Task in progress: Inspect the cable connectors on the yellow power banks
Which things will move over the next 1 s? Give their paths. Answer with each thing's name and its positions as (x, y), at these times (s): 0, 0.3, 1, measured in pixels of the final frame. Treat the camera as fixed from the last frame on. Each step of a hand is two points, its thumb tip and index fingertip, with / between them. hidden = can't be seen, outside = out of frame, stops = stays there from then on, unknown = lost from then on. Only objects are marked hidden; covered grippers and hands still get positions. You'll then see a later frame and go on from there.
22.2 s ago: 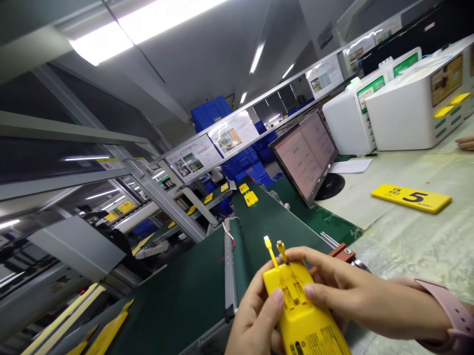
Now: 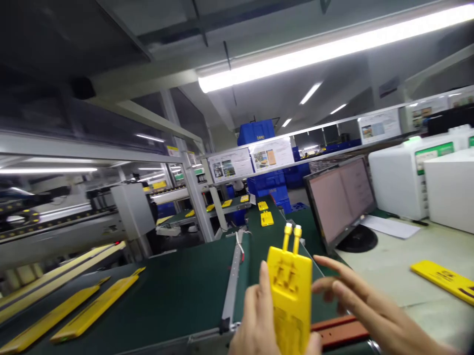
yellow power bank with built-in cables: (290, 302) (323, 326) (327, 342)
right hand: (335, 281)/(317, 260) (328, 300)/(314, 275) (319, 304)/(318, 315)

